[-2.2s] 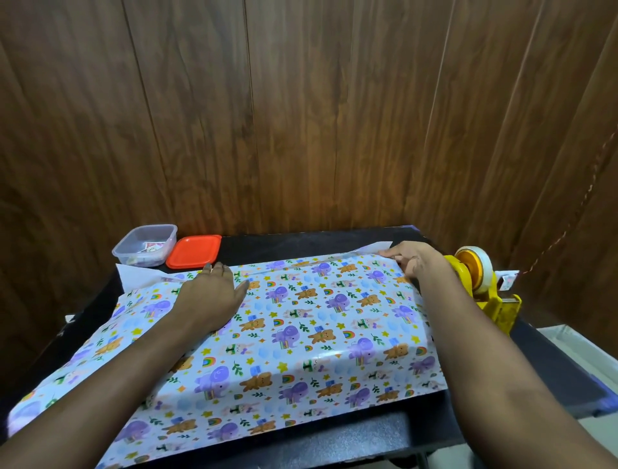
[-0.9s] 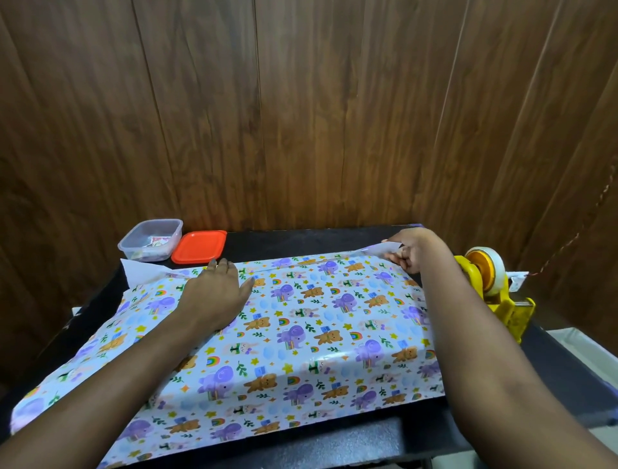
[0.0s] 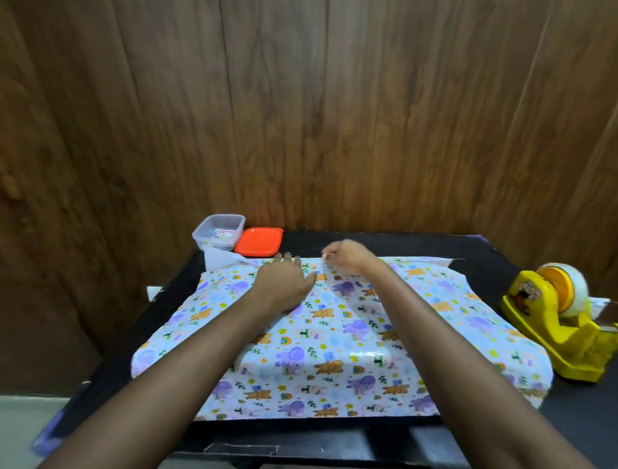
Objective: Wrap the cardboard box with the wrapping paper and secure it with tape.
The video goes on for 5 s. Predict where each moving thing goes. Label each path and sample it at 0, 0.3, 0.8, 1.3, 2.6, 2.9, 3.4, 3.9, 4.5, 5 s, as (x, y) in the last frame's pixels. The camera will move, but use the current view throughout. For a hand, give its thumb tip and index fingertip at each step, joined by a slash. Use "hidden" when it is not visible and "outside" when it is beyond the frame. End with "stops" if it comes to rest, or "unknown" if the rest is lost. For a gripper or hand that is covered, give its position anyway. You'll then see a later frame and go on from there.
cardboard box in patterned wrapping paper: (328, 334) (324, 332) (322, 331) (333, 331) (332, 331) (333, 331) (332, 329) (329, 330) (314, 326) (314, 327)
left hand: (311, 271)/(295, 254) (237, 260)/(246, 257) (214, 258)/(212, 257) (306, 254)/(305, 245) (319, 280)/(301, 259) (326, 283)/(308, 260) (335, 280)/(327, 260) (342, 278)/(327, 265) (360, 277)/(331, 269) (361, 278)/(330, 267)
right hand: (327, 255)/(325, 257) (321, 256)/(316, 251) (321, 257)/(316, 253) (320, 257)/(314, 256) (346, 282)/(343, 263) (345, 280)/(343, 262) (359, 273)/(353, 262) (361, 272)/(353, 263) (588, 316)/(600, 328) (600, 305)/(603, 312)

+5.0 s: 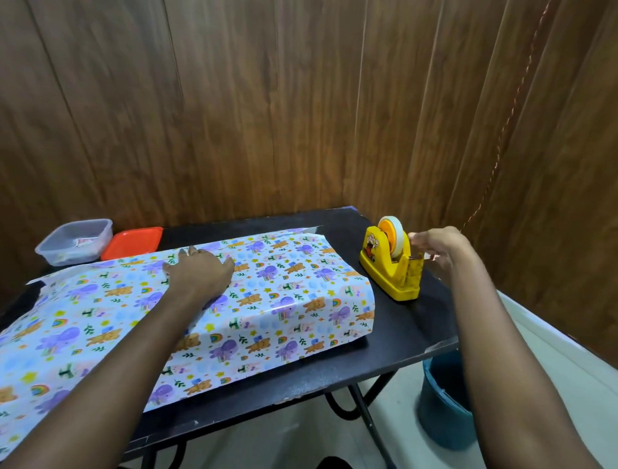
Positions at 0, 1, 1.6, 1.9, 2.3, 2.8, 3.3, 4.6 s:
cardboard box in patterned wrapping paper: (188, 314) (188, 316) (188, 316) (187, 317) (187, 317) (195, 317) stops
piece of clear tape: hidden hidden (413, 265) (412, 263) (368, 252) (209, 251) (192, 258) (207, 264)
left hand: (228, 257)/(200, 253) (229, 258)/(201, 252) (230, 259)/(200, 251) (228, 262)/(200, 253) (219, 276)/(197, 251) (208, 278)/(188, 248) (208, 279)/(193, 250) (213, 278)/(192, 252)
right hand: (406, 241)/(410, 246) (413, 256)/(409, 267) (414, 257)/(408, 265) (411, 263)/(411, 261) (372, 249)/(365, 248) (219, 248)/(209, 253) (201, 249)/(194, 257) (216, 257)/(215, 265)

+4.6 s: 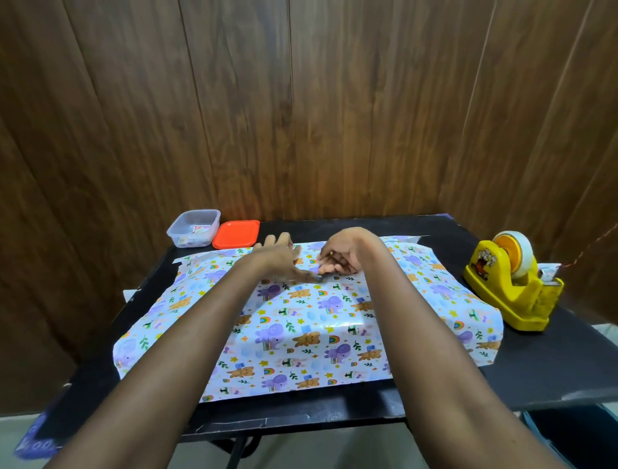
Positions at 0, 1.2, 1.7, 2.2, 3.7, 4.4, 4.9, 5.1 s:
cardboard box in patterned wrapping paper: (307, 314) (312, 298) (312, 298) (312, 298) (306, 314) (305, 316) (305, 316) (304, 304)
piece of clear tape: hidden hidden (545, 287) (548, 286) (363, 245) (366, 250) (371, 252) hidden
left hand: (322, 278)/(298, 250) (515, 270)/(522, 261) (515, 290)/(547, 273) (516, 291)/(548, 271) (364, 259)/(356, 243) (367, 260)/(356, 243) (362, 260)/(354, 243) (369, 250)/(365, 257)
right hand: (322, 257)/(323, 265) (545, 274)/(544, 276) (544, 286)/(539, 296) (548, 279)/(543, 294) (370, 242)/(369, 244) (363, 249)/(375, 255) (375, 253)/(378, 260) (414, 243)/(418, 250)

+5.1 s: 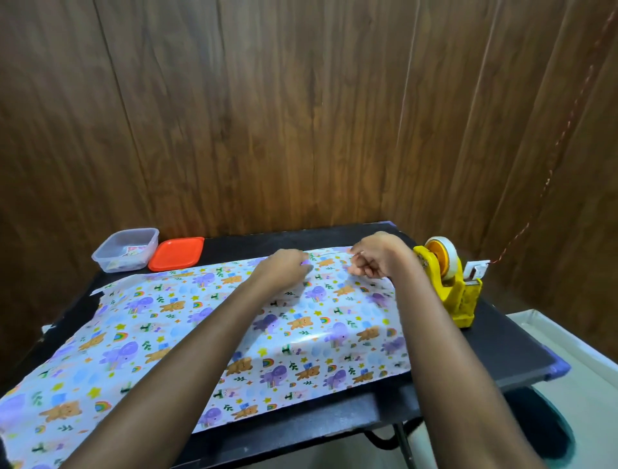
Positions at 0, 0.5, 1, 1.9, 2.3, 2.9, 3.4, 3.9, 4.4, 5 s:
cardboard box in patterned wrapping paper: (237, 337) (237, 337) (237, 337) (237, 337) (237, 337) (247, 337) (250, 336) (247, 336) (245, 337) (250, 336)
piece of clear tape: hidden hidden (472, 284) (471, 295) (371, 261) (217, 280) (178, 284) (164, 285) (176, 296) (190, 294)
left hand: (307, 263)/(305, 271) (441, 277)/(445, 274) (443, 277)/(446, 269) (421, 273)/(426, 264) (299, 260)/(302, 243) (204, 288)/(193, 264) (178, 293)/(153, 272) (183, 293)/(150, 275) (179, 305)/(150, 277) (177, 299)/(171, 276)
right hand: (351, 253)/(353, 260) (455, 277)/(462, 278) (471, 285)/(479, 291) (475, 287)/(473, 302) (373, 258)/(370, 265) (224, 272)/(216, 280) (184, 274)/(178, 284) (170, 283)/(163, 292) (174, 293)/(181, 300) (189, 291)/(201, 304)

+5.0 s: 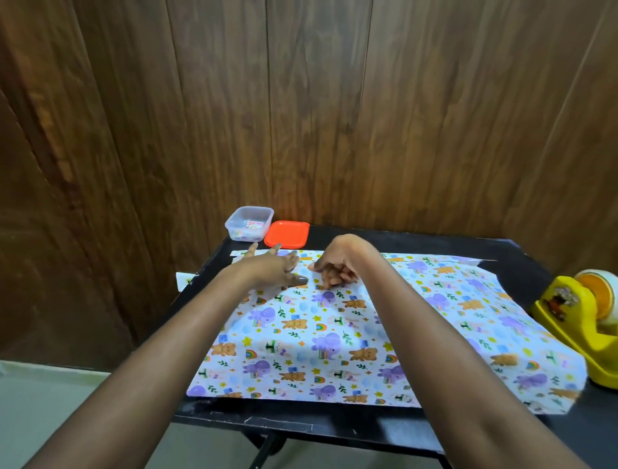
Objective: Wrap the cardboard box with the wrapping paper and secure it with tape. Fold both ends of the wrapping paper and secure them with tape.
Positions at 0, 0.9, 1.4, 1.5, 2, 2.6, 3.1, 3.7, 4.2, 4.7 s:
cardboard box in patterned wrapping paper: (367, 327) (405, 328) (420, 313) (405, 300) (398, 280) (401, 279) (400, 281) (421, 263) (424, 263) (409, 261)
left hand: (305, 276)/(297, 254) (340, 316)/(364, 287) (358, 275)/(367, 276) (352, 265)/(355, 275) (362, 254)/(342, 254) (381, 317)/(397, 285) (346, 253)/(350, 258) (373, 314)/(393, 313) (408, 266)/(415, 201) (368, 280)/(374, 256)
right hand: (313, 271)/(326, 286) (428, 274)/(446, 281) (470, 287)/(474, 290) (467, 274)/(464, 285) (475, 265)/(455, 279) (472, 319)/(479, 280) (515, 302)/(475, 298) (426, 220)/(416, 227) (419, 287)/(420, 223) (430, 288)/(420, 236)

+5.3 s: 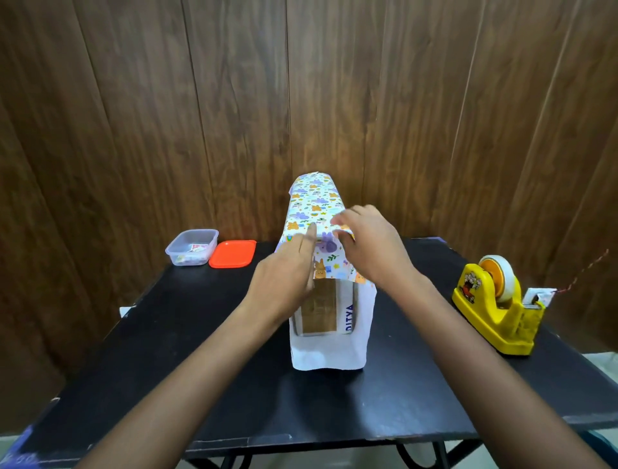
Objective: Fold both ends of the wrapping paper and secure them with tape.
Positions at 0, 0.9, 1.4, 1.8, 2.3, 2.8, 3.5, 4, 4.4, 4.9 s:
left hand: (310, 257)/(313, 223) (300, 255)/(305, 208) (310, 245)/(321, 208) (307, 254)/(333, 205) (309, 258)/(352, 216) (311, 254)/(360, 222) stops
right hand: (337, 224)/(334, 218) (345, 259)/(318, 212) (348, 257)/(325, 210) (346, 259)/(336, 212) (342, 255)/(339, 230) (508, 273)/(503, 268) (528, 310)/(524, 316) (529, 304)/(524, 320) (534, 305)/(524, 316) (535, 304)/(525, 317)

